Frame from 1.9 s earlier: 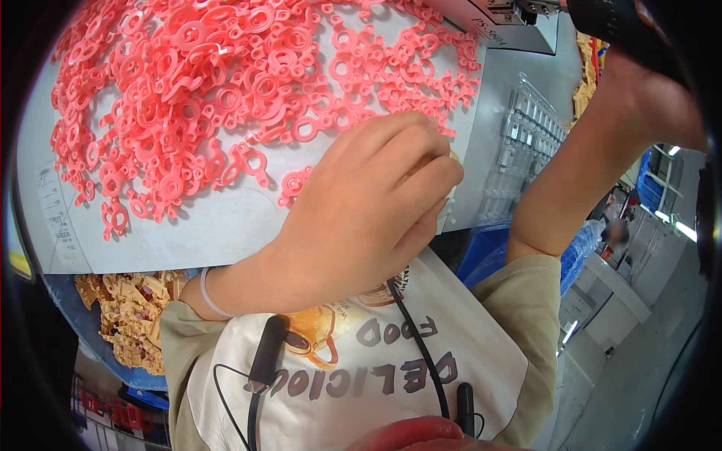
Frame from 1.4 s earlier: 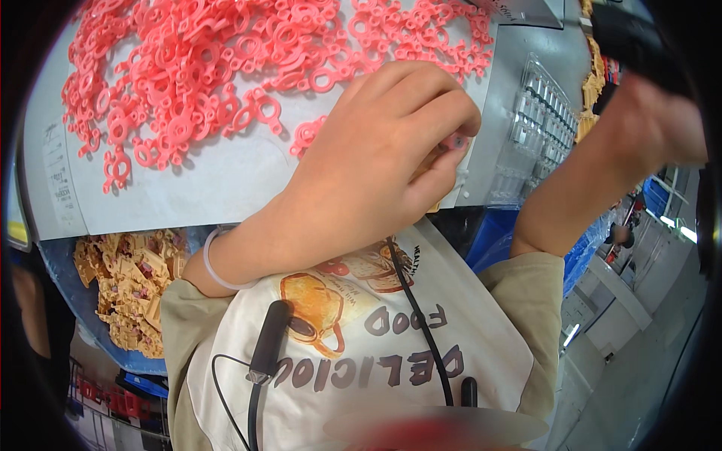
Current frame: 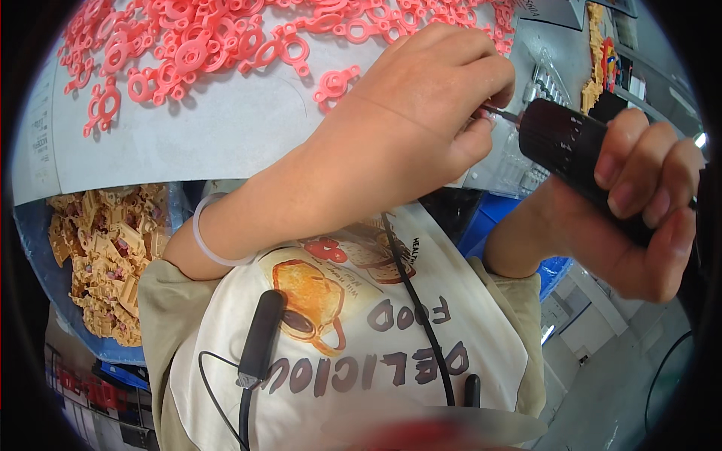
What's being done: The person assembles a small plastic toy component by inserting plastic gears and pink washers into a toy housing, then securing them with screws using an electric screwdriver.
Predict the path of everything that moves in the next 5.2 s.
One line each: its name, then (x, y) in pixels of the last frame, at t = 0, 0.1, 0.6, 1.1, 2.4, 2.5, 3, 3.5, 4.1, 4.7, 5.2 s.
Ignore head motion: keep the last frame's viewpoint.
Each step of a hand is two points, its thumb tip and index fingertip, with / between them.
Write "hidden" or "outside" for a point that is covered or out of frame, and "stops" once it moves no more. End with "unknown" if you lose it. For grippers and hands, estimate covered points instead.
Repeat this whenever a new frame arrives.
black electric screwdriver: (589, 154) (588, 153) (590, 148) (592, 131) (630, 123) (603, 94) (522, 67) stops
beige plastic toy housing: (465, 126) (458, 178) (451, 182) (461, 174) hidden hidden hidden hidden hidden hidden hidden
beige plastic toy housing: hidden hidden hidden hidden (583, 6) (583, 6) (583, 6) (567, 36) (677, 206) (458, 128) (433, 121)
right hand: (680, 220)/(660, 199) (679, 219)/(658, 196) (677, 215)/(657, 189) (690, 223)/(676, 194) (603, 87)/(609, 83) (580, 65)/(595, 65) (570, 14)/outside (532, 23)/(549, 9) (626, 97)/(641, 80) (534, 109)/(549, 63) (517, 123)/(527, 104)

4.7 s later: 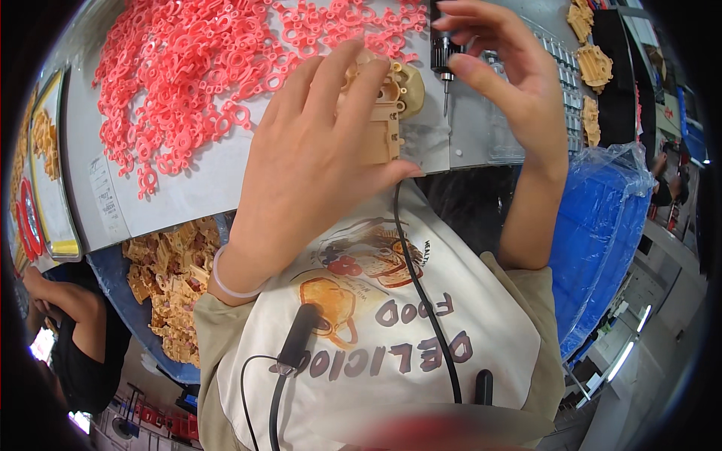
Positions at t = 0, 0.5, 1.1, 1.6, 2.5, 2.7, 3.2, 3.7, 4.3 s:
beige plastic toy housing: (375, 116) (372, 119) (377, 119) (380, 135) (378, 120) (378, 125) (374, 127) stops
small gray motor: hidden (507, 70) (445, 66) (427, 75) (396, 93) (398, 93) (396, 93) (391, 91) (401, 87)
pink plastic ring washer: hidden hidden hidden hidden (404, 0) (421, 51) (417, 84) (399, 96) (399, 91)
left hand: (394, 160)/(392, 59) (396, 169)/(384, 69) (402, 167)/(374, 49) (408, 165)/(376, 46) (415, 169)/(385, 50) (417, 172)/(388, 49) (412, 167)/(385, 44) stops
right hand: (449, 57)/(448, 3) (499, 84)/(499, 59) (453, 72)/(447, 28) (410, 103)/(387, 89) outside (435, 47)/(422, 29) (430, 94)/(421, 68) (407, 99)/(395, 72) (401, 100)/(400, 81)

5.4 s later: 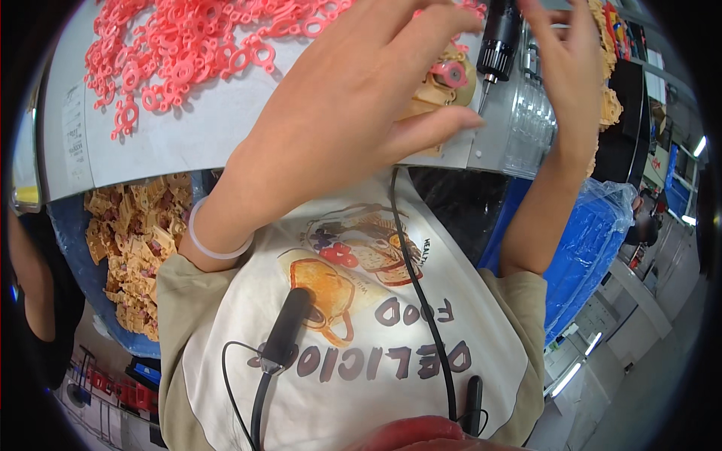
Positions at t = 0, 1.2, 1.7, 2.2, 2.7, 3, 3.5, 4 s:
black electric screwdriver: (502, 34) hidden hidden hidden (616, 108) (598, 99) (591, 120) (578, 115)
beige plastic toy housing: (434, 96) (430, 70) (420, 64) (429, 109) (426, 101) stops
left hand: (445, 134)/(473, 32) (441, 101)/(437, 85) (428, 101)/(432, 77) (445, 93)/(446, 75) (445, 91)/(447, 68) (442, 93)/(446, 70) stops

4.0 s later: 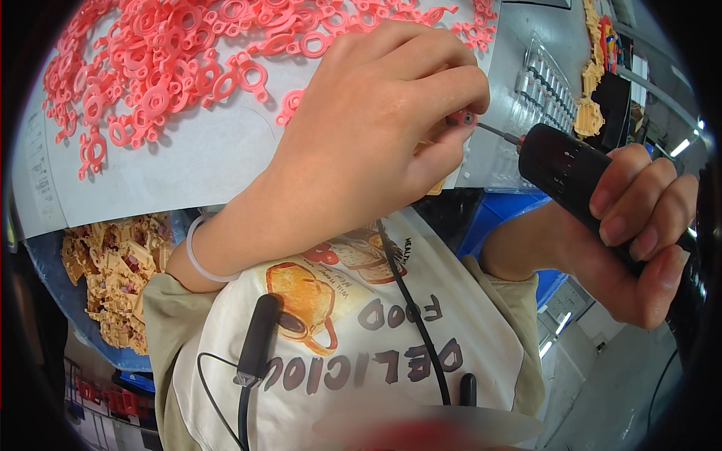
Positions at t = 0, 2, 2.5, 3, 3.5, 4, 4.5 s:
black electric screwdriver: (583, 183) hidden hidden hidden hidden (663, 196) (663, 217)
beige plastic toy housing: (433, 138) (436, 102) (438, 137) (440, 138) (441, 140) (439, 182) (439, 182)
tiny metal screw: hidden hidden hidden hidden (553, 0) (520, 136) (515, 166)

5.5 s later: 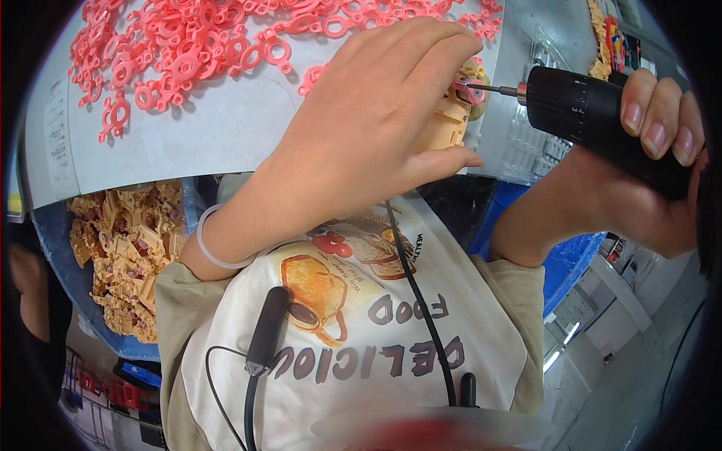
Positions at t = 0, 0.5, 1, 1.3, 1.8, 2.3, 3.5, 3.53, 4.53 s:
black electric screwdriver: (598, 118) (581, 115) (566, 120) (590, 119) (632, 197) (620, 144) (503, 45) stops
beige plastic toy housing: (448, 120) (452, 127) (450, 128) (452, 120) outside hidden hidden hidden hidden
beige plastic toy housing: hidden hidden hidden hidden hidden hidden outside outside (552, 23)
left hand: (457, 152)/(482, 47) (445, 149)/(473, 52) (450, 149)/(466, 60) (452, 146)/(467, 50) (374, 49)/outside unknown

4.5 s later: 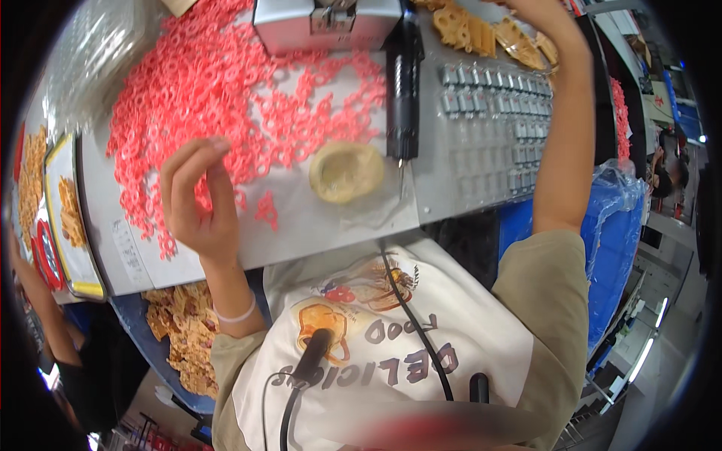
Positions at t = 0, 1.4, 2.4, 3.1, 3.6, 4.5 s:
beige plastic toy housing: (464, 29) (344, 178) (374, 183) (408, 183) (407, 180) hidden
small gray motor: hidden hidden (352, 173) (369, 172) (365, 170) hidden
left hand: (209, 158)/(216, 141) (347, 229)/(354, 150) (363, 234)/(356, 137) (363, 229)/(356, 132) (363, 225)/(352, 130) unknown
right hand: outside (405, 161)/(380, 136) (370, 164)/(353, 152) (390, 146)/(367, 133) (350, 93)/(354, 81) (333, 74)/(337, 61)

